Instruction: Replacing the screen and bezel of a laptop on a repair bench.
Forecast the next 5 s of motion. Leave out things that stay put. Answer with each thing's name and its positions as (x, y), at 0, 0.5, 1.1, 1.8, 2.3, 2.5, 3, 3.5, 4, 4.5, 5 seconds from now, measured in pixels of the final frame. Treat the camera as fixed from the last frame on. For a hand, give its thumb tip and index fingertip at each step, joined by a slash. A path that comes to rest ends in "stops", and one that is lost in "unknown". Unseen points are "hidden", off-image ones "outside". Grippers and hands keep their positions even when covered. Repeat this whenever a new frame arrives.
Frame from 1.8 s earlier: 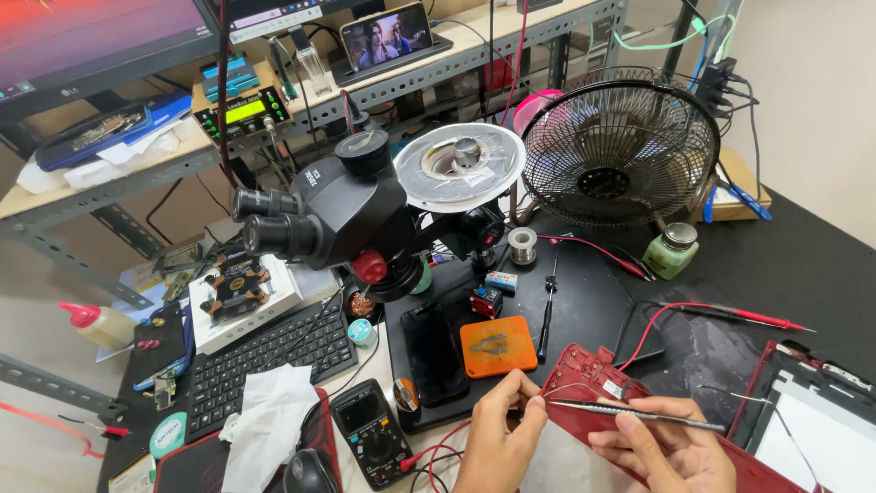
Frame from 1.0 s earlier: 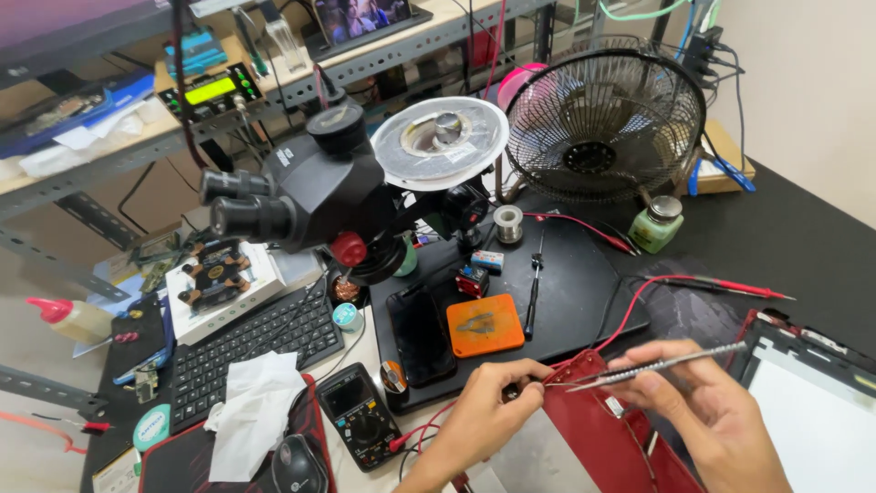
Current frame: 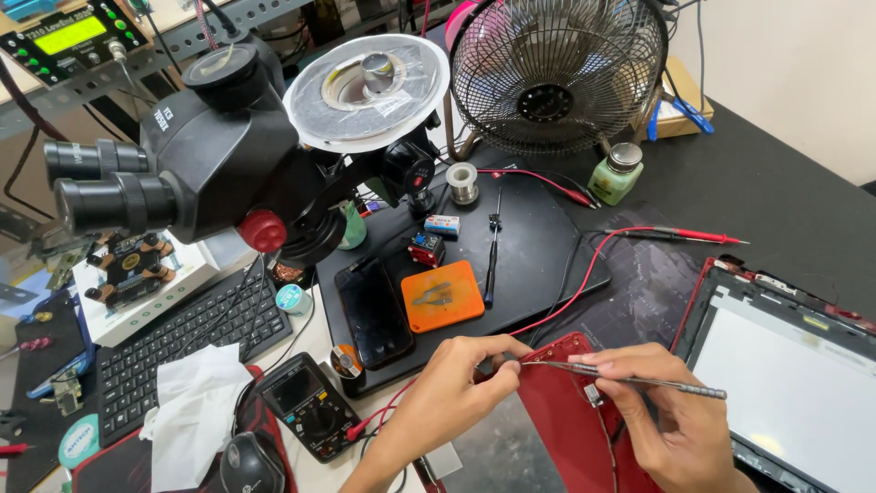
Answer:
red laptop lid cover with cables: (582, 431) (580, 431) (562, 407) (560, 411) (562, 417) (557, 414) (556, 416) (550, 417) (561, 425) stops
metal tweezers: (632, 378) (631, 364) (616, 358) (627, 356) (632, 359) (632, 357) (632, 349) (630, 347) stops
left hand: (516, 366)/(527, 356) (521, 369)/(527, 359) (519, 366)/(515, 372) (526, 355)/(501, 376) (516, 355)/(520, 352) (516, 358)/(518, 356) (521, 361)/(522, 363) (520, 363)/(517, 370) (524, 357)/(522, 366) (525, 364)/(518, 371) (524, 362)/(527, 351)
right hand: (611, 385)/(609, 365) (606, 374)/(606, 353) (600, 367)/(593, 352) (616, 364)/(609, 348) (611, 371)/(607, 352) (613, 369)/(609, 351) (617, 358)/(613, 341) (615, 355)/(613, 339) (607, 359)/(610, 340) stops

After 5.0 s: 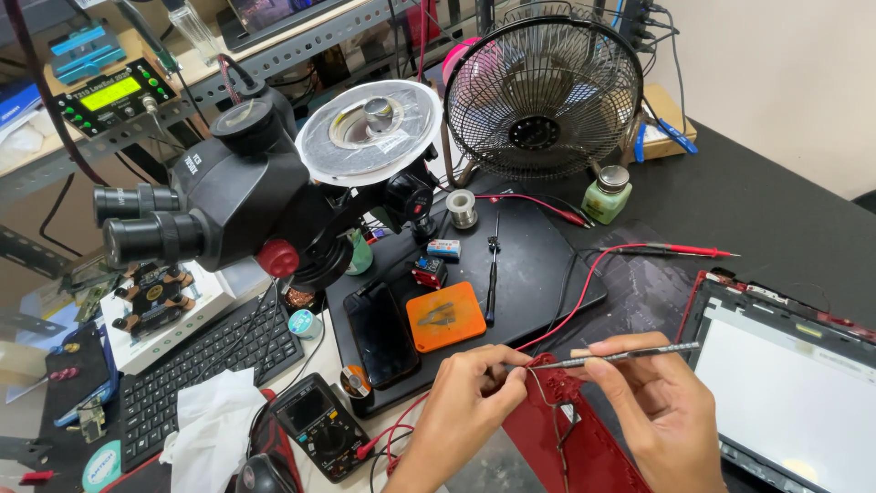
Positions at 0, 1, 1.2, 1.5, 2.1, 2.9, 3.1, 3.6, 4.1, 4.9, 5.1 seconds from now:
metal tweezers: (616, 356) (637, 402) (635, 402) (629, 402) (604, 398) (634, 369) (637, 365) (635, 369) (627, 382) stops
left hand: (521, 376)/(524, 366) (503, 357)/(501, 367) (501, 354)/(499, 364) (511, 361)/(501, 364) (516, 363)/(504, 362) (522, 374)/(508, 363) (523, 369)/(508, 361) (519, 368)/(505, 360) (527, 374)/(504, 363) (529, 370)/(503, 357) (526, 370)/(507, 355)
right hand: (598, 367)/(596, 350) (610, 409)/(614, 389) (608, 409)/(609, 388) (599, 408)/(601, 387) (582, 409)/(579, 391) (615, 378)/(614, 361) (617, 371)/(616, 357) (618, 378)/(614, 364) (605, 389)/(601, 379) (598, 396)/(596, 377) (599, 396)/(599, 376)

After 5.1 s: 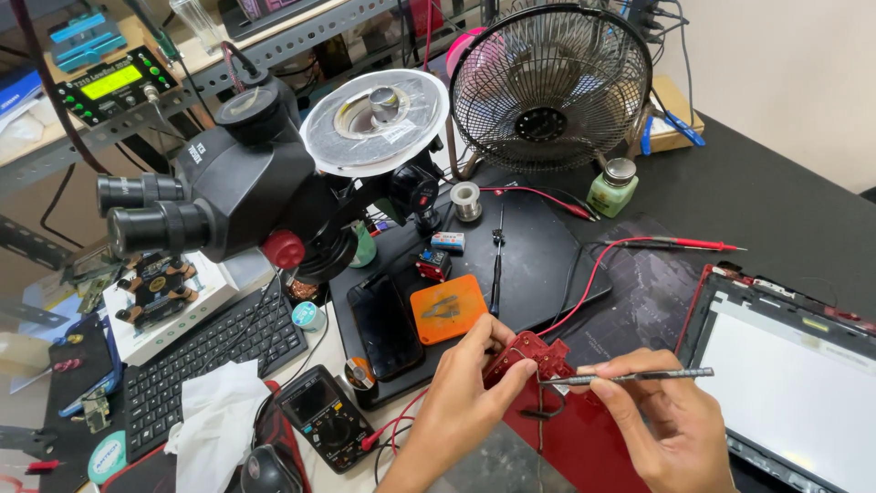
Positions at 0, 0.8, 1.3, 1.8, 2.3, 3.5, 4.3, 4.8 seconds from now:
red laptop lid cover with cables: (561, 441) (566, 438) (570, 430) (573, 435) (544, 407) (580, 453) (584, 464) (586, 483)
metal tweezers: (627, 378) (635, 363) (702, 338) (613, 372) (613, 363) (790, 389) (734, 405) (732, 418)
left hand: (532, 363)/(512, 349) (530, 375)/(509, 352) (533, 376)/(514, 357) (536, 380)/(511, 354) (542, 385)/(515, 362) (452, 361)/(456, 354) (468, 387)/(471, 384) (472, 386)/(475, 383)
right hand: (605, 391)/(605, 370) (616, 374)/(615, 358) (681, 350)/(661, 336) (577, 382)/(592, 372) (571, 367)/(579, 352) (732, 387)/(731, 369) (696, 406)/(710, 381) (696, 419)/(711, 394)

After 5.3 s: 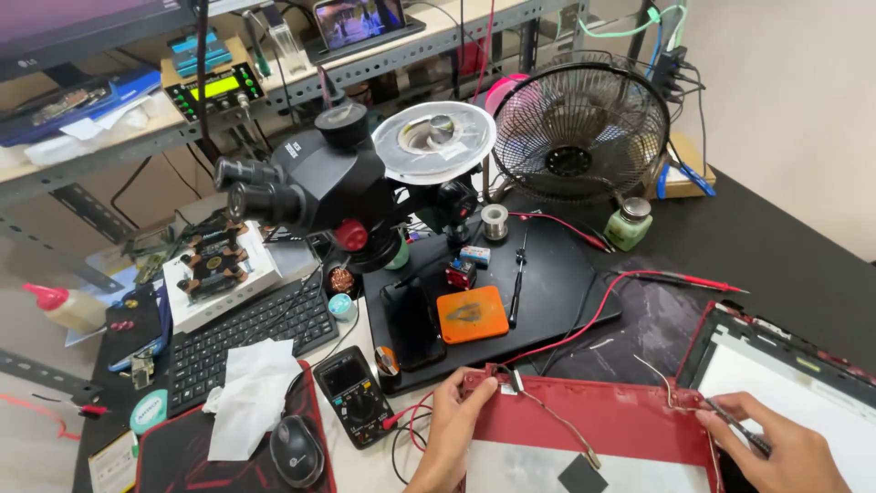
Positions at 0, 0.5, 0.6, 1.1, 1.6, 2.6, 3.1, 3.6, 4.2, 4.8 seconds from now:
red laptop lid cover with cables: (589, 445) (584, 438) (584, 437) (583, 427) (569, 434) (608, 422) (589, 401) (580, 394) (592, 405) (600, 407)
metal tweezers: (738, 427) (756, 434) (747, 425) (720, 411) (719, 411) (751, 379) (695, 366) (589, 380) (597, 386) (607, 379)
left hand: (491, 379)/(494, 378) (488, 386)/(490, 384) (488, 387)/(491, 385) (488, 390)/(487, 387) (473, 398)/(462, 391) (515, 360)/(517, 369) (523, 349)/(520, 354) (523, 353)/(528, 357) (530, 343)/(537, 347) (531, 341)/(540, 349)
right hand: (704, 420)/(717, 404) (722, 429)/(729, 422) (732, 438)/(734, 420) (711, 420)/(712, 401) (712, 421)/(704, 401) (750, 402)/(741, 382) (672, 375)/(669, 354) (569, 389)/(581, 367) (581, 390)/(584, 373) (587, 386)/(586, 369)

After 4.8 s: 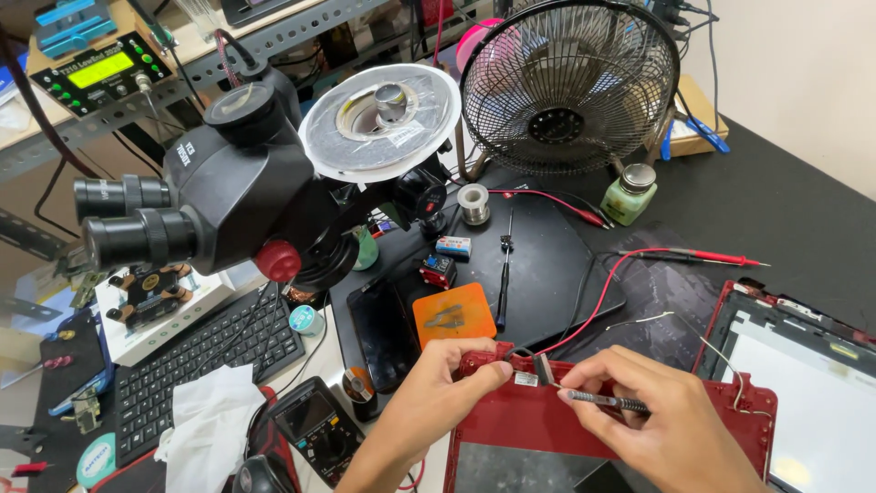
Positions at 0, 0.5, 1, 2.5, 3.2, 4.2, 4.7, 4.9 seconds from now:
red laptop lid cover with cables: (595, 441) (601, 447) (595, 436) (592, 429) (563, 423) (572, 428) (578, 436) (577, 435)
metal tweezers: (602, 400) (605, 391) (593, 369) (590, 369) (582, 372) (598, 399) (581, 444) (577, 461)
left hand: (508, 367)/(520, 374) (527, 380)/(524, 384) (535, 386)/(535, 391) (546, 401)/(535, 400) (544, 407)/(539, 403) (502, 369)/(493, 378) stops
right hand: (580, 410)/(578, 387) (577, 397)/(571, 365) (561, 380)/(569, 364) (556, 380)/(556, 362) (537, 386)/(543, 365) (571, 406)/(570, 373) (573, 412)/(559, 378) (566, 422)/(548, 385)

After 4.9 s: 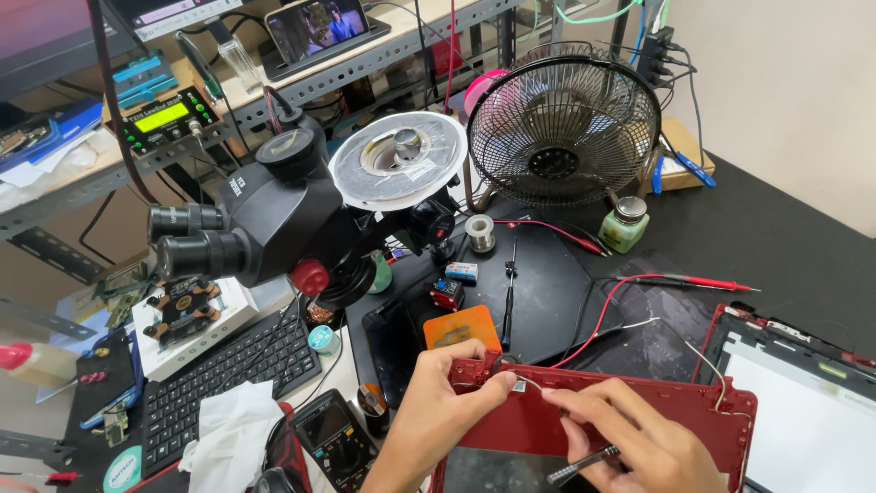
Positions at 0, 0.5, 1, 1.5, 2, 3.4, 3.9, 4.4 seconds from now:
metal tweezers: (583, 464) (589, 439) (574, 445) (585, 439) (642, 391) (640, 393) (623, 398) (599, 405)
left hand: (509, 375)/(503, 382) (514, 379)/(506, 386) (512, 377)/(500, 385) (511, 382)/(503, 392) (506, 381)/(498, 392) (495, 384)/(488, 390) (490, 388)/(479, 358) (547, 427)/(546, 391)
right hand: (572, 430)/(554, 393) (612, 430)/(567, 381) (604, 436)/(565, 384) (589, 409)/(569, 379) (612, 396)/(603, 362) (611, 395)/(605, 382) (590, 402)/(593, 385) (582, 413)/(574, 389)

